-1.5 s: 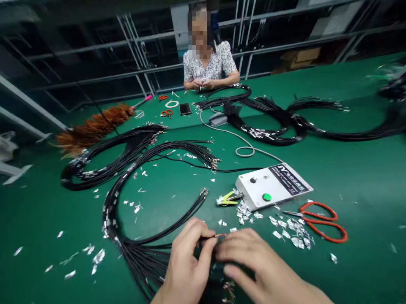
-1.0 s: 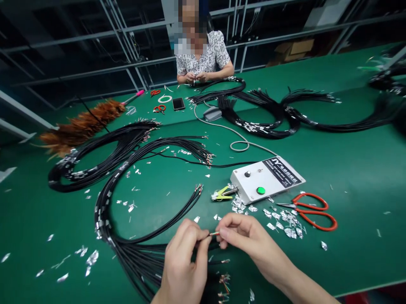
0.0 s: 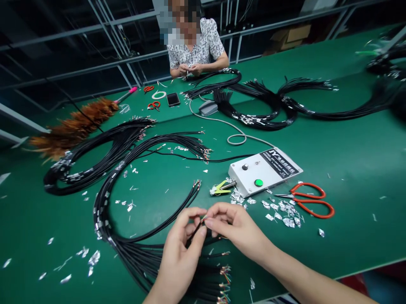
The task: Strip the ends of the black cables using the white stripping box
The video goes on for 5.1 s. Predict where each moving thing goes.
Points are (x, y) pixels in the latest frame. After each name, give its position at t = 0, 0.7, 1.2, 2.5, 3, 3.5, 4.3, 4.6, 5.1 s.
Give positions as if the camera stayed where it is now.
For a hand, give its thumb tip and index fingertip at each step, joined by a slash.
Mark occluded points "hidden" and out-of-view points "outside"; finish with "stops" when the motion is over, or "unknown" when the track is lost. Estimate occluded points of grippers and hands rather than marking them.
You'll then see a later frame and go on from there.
black cable: (195, 230) (197, 218) (203, 214) (201, 196) (197, 199) (208, 257) hidden hidden hidden
left hand: (208, 223)/(205, 217) (206, 213)/(206, 217) (210, 210)/(210, 216) (207, 191)/(207, 195) (203, 195)/(202, 200) (221, 251)/(222, 260) (208, 216)/(211, 220) (207, 217)/(210, 222) (212, 219)/(209, 222)
right hand: (200, 223)/(205, 223) (214, 212)/(214, 219) (214, 208)/(214, 212) (249, 181)/(243, 175) (273, 193)/(269, 200) (236, 226)/(225, 225) (228, 215)/(219, 215) (221, 219)/(216, 218) (212, 215)/(212, 220)

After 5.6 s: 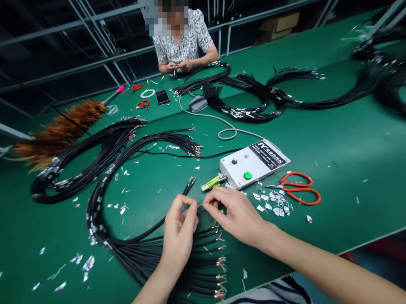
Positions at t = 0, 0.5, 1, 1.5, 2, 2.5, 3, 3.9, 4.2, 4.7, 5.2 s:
black cable: (190, 208) (190, 200) (191, 195) (192, 193) (193, 193) (190, 197) (203, 253) hidden hidden hidden hidden
left hand: (198, 200)/(196, 208) (200, 195)/(196, 202) (200, 189)/(197, 196) (200, 188)/(198, 195) (200, 188)/(198, 195) (198, 192)/(195, 199) (214, 245)/(217, 259) (198, 211)/(201, 217) (199, 215)/(201, 221) (203, 219)/(196, 225) (202, 217)/(198, 217)
right hand: (207, 204)/(205, 209) (218, 185)/(216, 186) (217, 181)/(213, 182) (217, 179)/(216, 183) (226, 180)/(223, 174) (256, 185)/(255, 192) (232, 217)/(221, 219) (213, 229)/(205, 231) (207, 213)/(205, 214) (198, 224)/(202, 222) (193, 216)/(199, 218)

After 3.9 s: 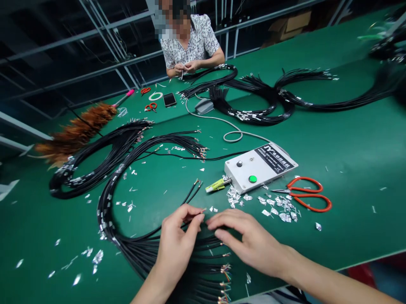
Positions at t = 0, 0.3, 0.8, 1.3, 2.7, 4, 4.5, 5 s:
black cable: (192, 217) (196, 221) (193, 223) (194, 222) (195, 196) (191, 202) (187, 212) hidden
left hand: (202, 213)/(204, 219) (202, 217)/(204, 223) (206, 221)/(199, 227) (205, 219)/(201, 219) (204, 190)/(199, 198) (200, 195)/(195, 203) (199, 206)/(201, 211) (199, 220)/(200, 224)
right hand: (216, 231)/(207, 233) (210, 215)/(208, 216) (201, 226)/(205, 224) (197, 218)/(202, 219) (219, 182)/(216, 184) (262, 188)/(256, 192) (222, 254)/(208, 259) (218, 216)/(209, 216)

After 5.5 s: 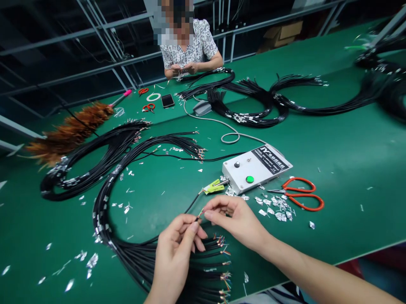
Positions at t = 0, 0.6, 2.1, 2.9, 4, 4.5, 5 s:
black cable: (193, 222) (198, 225) (193, 197) (196, 195) (198, 211) (192, 198) (195, 195)
left hand: (198, 221)/(202, 227) (212, 225)/(212, 221) (204, 189)/(199, 195) (204, 189)/(201, 195) (205, 207)/(205, 214) (196, 193)/(198, 199) (201, 192)/(202, 197)
right hand: (201, 215)/(202, 214) (203, 221)/(208, 222) (217, 183)/(219, 186) (229, 184)/(226, 178) (206, 208)/(209, 214) (217, 185)/(216, 184) (217, 180)/(220, 186)

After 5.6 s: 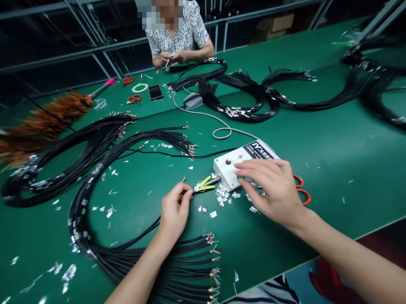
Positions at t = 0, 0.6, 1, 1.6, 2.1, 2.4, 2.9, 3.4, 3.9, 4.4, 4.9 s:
black cable: (186, 195) (182, 206) (182, 231) hidden hidden hidden hidden hidden hidden hidden hidden
black cable: (183, 182) (183, 182) (183, 182) (178, 218) (179, 223) (179, 220) (181, 225) (180, 224) (180, 225) (185, 228) (186, 221)
left hand: (192, 190)/(193, 196) (188, 200)/(191, 206) (192, 221)/(195, 231) (185, 218)/(185, 219) (188, 220)/(188, 228) (184, 217)/(187, 223) (186, 219)/(189, 226) (189, 220)/(186, 228) (187, 218)/(186, 228) (200, 224)/(204, 218) (189, 220)/(196, 220)
right hand: (240, 178)/(234, 176) (254, 189)/(247, 194) (217, 231)/(204, 228) (209, 211)/(198, 208) (203, 212)/(192, 204) (202, 209)/(192, 203) (192, 214)/(191, 214) (193, 212)/(191, 214) (187, 220)/(189, 217) (190, 225)/(195, 225) (200, 215)/(201, 223)

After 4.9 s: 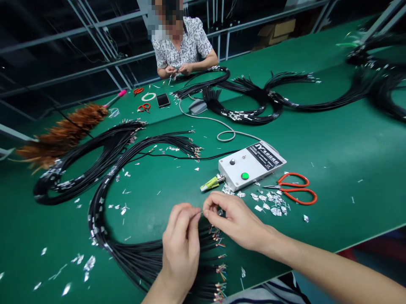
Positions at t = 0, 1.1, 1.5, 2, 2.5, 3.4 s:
black cable: (193, 215) (191, 200) (191, 194) (192, 193) (193, 194) (179, 230)
left hand: (196, 215)/(203, 215) (195, 195)/(197, 201) (198, 190)/(197, 195) (199, 187)/(199, 193) (199, 187)/(199, 193) (181, 222)/(182, 228)
right hand: (206, 211)/(207, 218) (215, 187)/(212, 182) (214, 180)/(214, 183) (212, 181)/(215, 184) (258, 180)/(254, 185) (252, 217)/(244, 220)

